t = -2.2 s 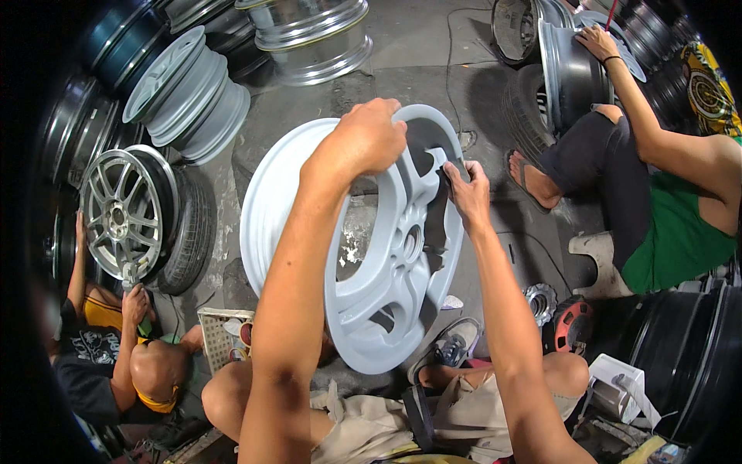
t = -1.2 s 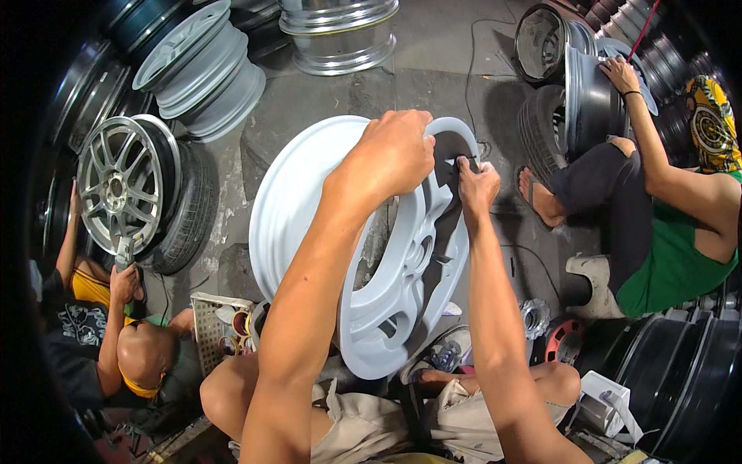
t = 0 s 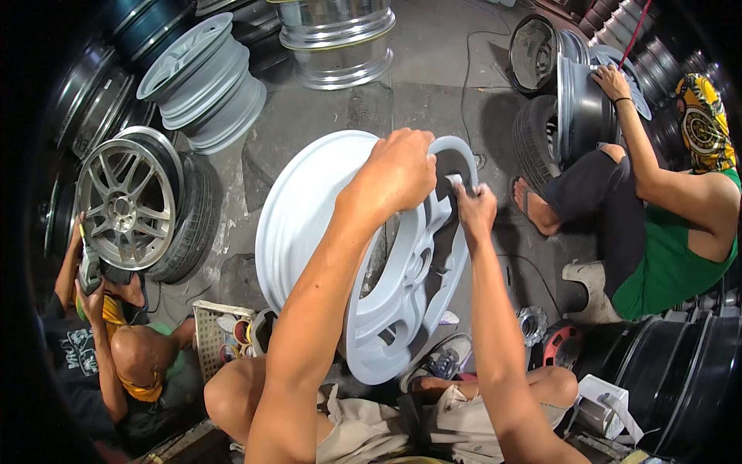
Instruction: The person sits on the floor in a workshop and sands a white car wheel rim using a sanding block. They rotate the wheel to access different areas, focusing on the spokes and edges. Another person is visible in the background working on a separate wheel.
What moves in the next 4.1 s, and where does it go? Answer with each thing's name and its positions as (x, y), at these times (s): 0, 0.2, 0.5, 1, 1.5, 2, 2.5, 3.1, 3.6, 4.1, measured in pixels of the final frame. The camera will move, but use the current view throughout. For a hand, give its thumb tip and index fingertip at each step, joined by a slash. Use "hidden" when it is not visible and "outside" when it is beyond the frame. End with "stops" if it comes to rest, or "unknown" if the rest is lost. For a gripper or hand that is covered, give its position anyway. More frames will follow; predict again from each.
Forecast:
yellow and black sanding block: (461, 186) (464, 179) (468, 177) (456, 175) (461, 190) (502, 210) (467, 206) (469, 192) (451, 186) (448, 189)
left hand: (432, 160)/(423, 145) (434, 161)/(426, 146) (437, 161)/(430, 146) (428, 155)/(423, 142) (425, 157)/(420, 141) (414, 150)/(411, 140) (420, 149)/(415, 137) (417, 145)/(411, 132) (416, 146)/(412, 135) (413, 143)/(411, 129)
right hand: (455, 186)/(469, 198) (452, 175)/(466, 184) (456, 176)/(472, 185) (454, 175)/(465, 187) (455, 178)/(462, 193) (488, 217)/(495, 203) (471, 217)/(449, 180) (476, 187)/(469, 186) (454, 197)/(452, 185) (451, 191)/(447, 180)

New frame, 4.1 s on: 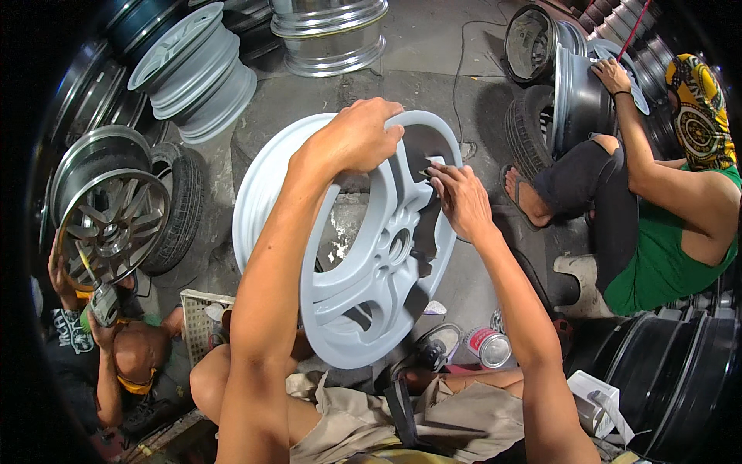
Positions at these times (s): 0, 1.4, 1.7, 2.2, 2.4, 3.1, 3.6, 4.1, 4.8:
yellow and black sanding block: (434, 174) (441, 179) (440, 179) (436, 163) (436, 164) (437, 160) (442, 171) (466, 205) (471, 201)
left hand: (394, 125)/(393, 111) (410, 127)/(408, 110) (408, 128)/(407, 113) (409, 129)/(408, 113) (407, 128)/(407, 115) (409, 127)/(407, 108) (418, 133)/(413, 117) (412, 132)/(410, 121) (410, 132)/(407, 120)
right hand: (436, 176)/(433, 164) (445, 179)/(443, 168) (447, 183)/(443, 171) (442, 174)/(440, 164) (442, 176)/(436, 168) (445, 171)/(441, 161) (451, 179)/(447, 167) (462, 210)/(468, 207) (483, 191)/(472, 190)

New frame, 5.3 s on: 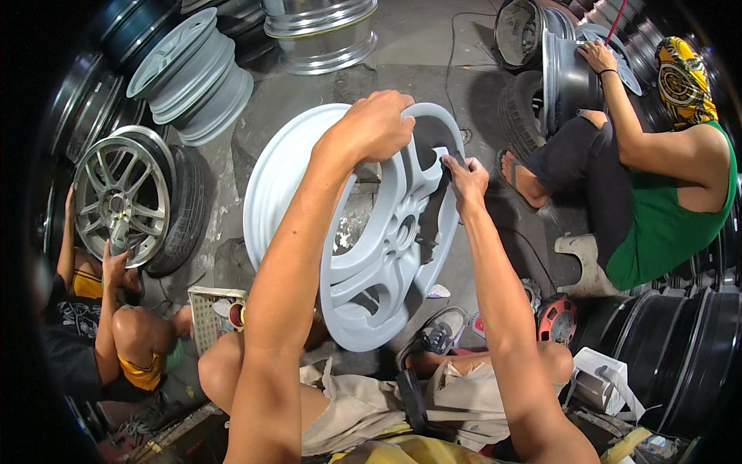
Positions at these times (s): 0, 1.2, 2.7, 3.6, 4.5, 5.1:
yellow and black sanding block: (454, 165) (461, 271) (466, 283) stops
left hand: (409, 119)/(404, 107) (388, 113)/(387, 106) (386, 113)/(384, 104) (384, 114)/(383, 99) (381, 110)/(381, 106) (391, 113)/(391, 108)
right hand: (444, 159)/(454, 167) (458, 271)/(471, 262) (444, 178)/(428, 163) (440, 163)/(425, 151) (439, 177)/(423, 161) (446, 167)/(427, 155)

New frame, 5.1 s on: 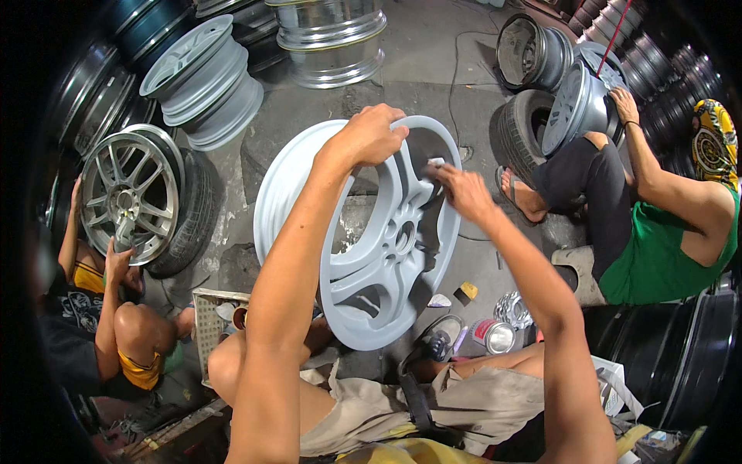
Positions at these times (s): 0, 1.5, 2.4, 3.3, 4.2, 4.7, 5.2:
yellow and black sanding block: (465, 293) (465, 293) (465, 293) (465, 290) (474, 245) (467, 241) (442, 191)
left hand: (401, 129)/(401, 124) (411, 126)/(404, 129) (392, 119)/(384, 121) (385, 118)/(374, 121) (386, 118)/(380, 120) (390, 121)/(382, 124) (389, 127)/(385, 124)
right hand: (449, 181)/(431, 170) (441, 201)/(429, 182) (443, 206)/(432, 180) (457, 296)/(468, 287) (472, 245)/(473, 238) (464, 242)/(470, 242) (447, 198)/(440, 184)

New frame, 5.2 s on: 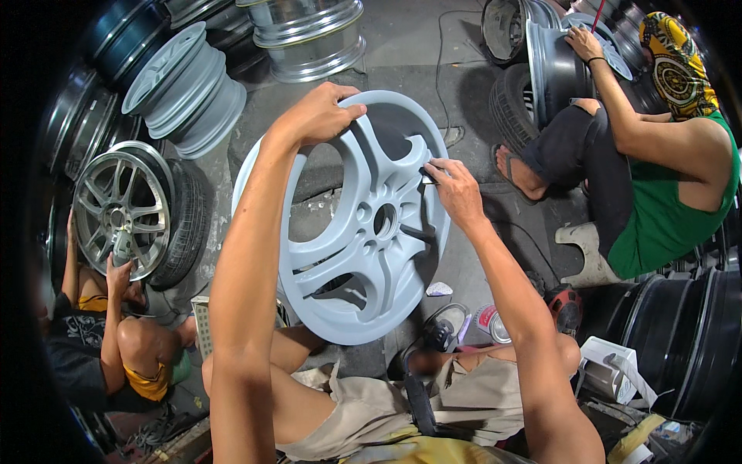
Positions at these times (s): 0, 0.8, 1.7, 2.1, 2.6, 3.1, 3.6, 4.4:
right hand: (439, 181)/(429, 166) (432, 181)/(421, 167) (438, 172)/(428, 158) (439, 186)/(428, 168) (444, 179)/(433, 162) (443, 180)/(433, 165) (443, 183)/(435, 171) (437, 192)/(425, 181)

